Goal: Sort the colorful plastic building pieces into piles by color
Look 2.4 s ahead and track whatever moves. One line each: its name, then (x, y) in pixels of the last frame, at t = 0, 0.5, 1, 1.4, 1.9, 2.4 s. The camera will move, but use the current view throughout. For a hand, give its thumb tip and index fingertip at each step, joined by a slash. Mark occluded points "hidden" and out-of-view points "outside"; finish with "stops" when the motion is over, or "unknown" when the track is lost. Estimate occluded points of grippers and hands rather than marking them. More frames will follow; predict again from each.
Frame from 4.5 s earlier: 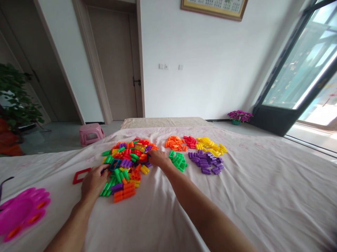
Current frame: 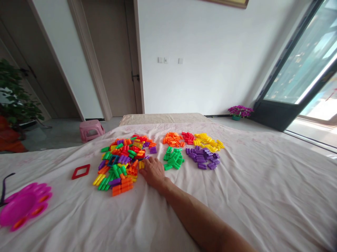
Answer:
purple building piece: (147, 158) (147, 158) (147, 158) (147, 158) (164, 150) (179, 143)
right hand: (141, 168)/(143, 163) (150, 161)/(149, 163) (202, 136)/(200, 138) (174, 148)/(170, 146) (146, 161)/(146, 159) (179, 147)/(176, 143)

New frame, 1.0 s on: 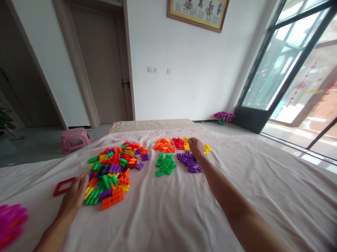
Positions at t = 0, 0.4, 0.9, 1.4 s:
purple building piece: (140, 166) (140, 166) (156, 157) (170, 149)
right hand: (191, 141)/(189, 143) (165, 154)/(162, 152) (138, 169)/(138, 167) (170, 152)/(167, 148)

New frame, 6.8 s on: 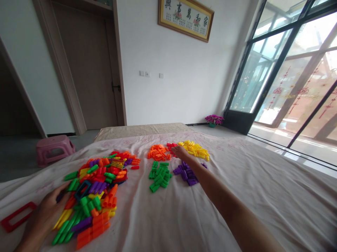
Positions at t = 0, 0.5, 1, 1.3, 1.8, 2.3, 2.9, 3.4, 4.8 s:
red building piece: (135, 167) (135, 167) (135, 167) (135, 167) (144, 158) hidden hidden hidden hidden

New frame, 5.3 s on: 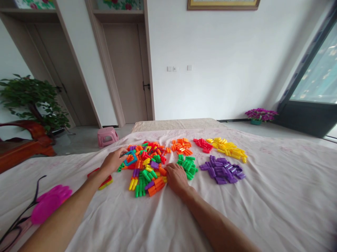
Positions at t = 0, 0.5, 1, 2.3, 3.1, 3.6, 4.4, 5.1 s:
light blue square tile: (130, 160) (111, 179) stops
yellow rectangular tile: hidden hidden hidden (135, 149) (112, 174) stops
red rectangular tile: hidden hidden hidden (138, 143) (121, 180) stops

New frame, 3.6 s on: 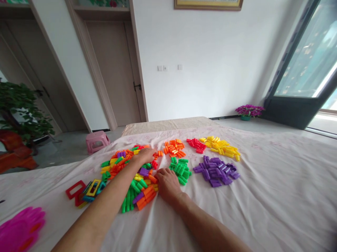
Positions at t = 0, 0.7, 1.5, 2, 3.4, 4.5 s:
orange building piece: (146, 198) (146, 198) (146, 198) (146, 198) (145, 192) (157, 177)
left hand: (157, 159)/(156, 155) (141, 160)/(140, 159) (129, 157)/(128, 158) unknown
right hand: (157, 179)/(155, 180) (157, 180)/(154, 180) (156, 178)/(154, 179) (157, 178)/(153, 178) (144, 201)/(144, 186) (158, 181)/(156, 171)

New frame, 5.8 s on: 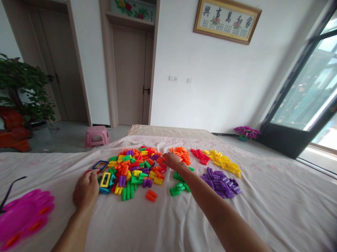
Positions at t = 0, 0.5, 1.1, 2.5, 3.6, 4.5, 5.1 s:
red building piece: hidden hidden hidden (164, 171) (164, 174) (202, 154) hidden
right hand: (165, 160)/(163, 156) (182, 154)/(177, 148) (158, 161)/(160, 159) (164, 163)/(163, 163) (166, 174)/(162, 174) (203, 159)/(202, 150) (190, 158)/(187, 154)

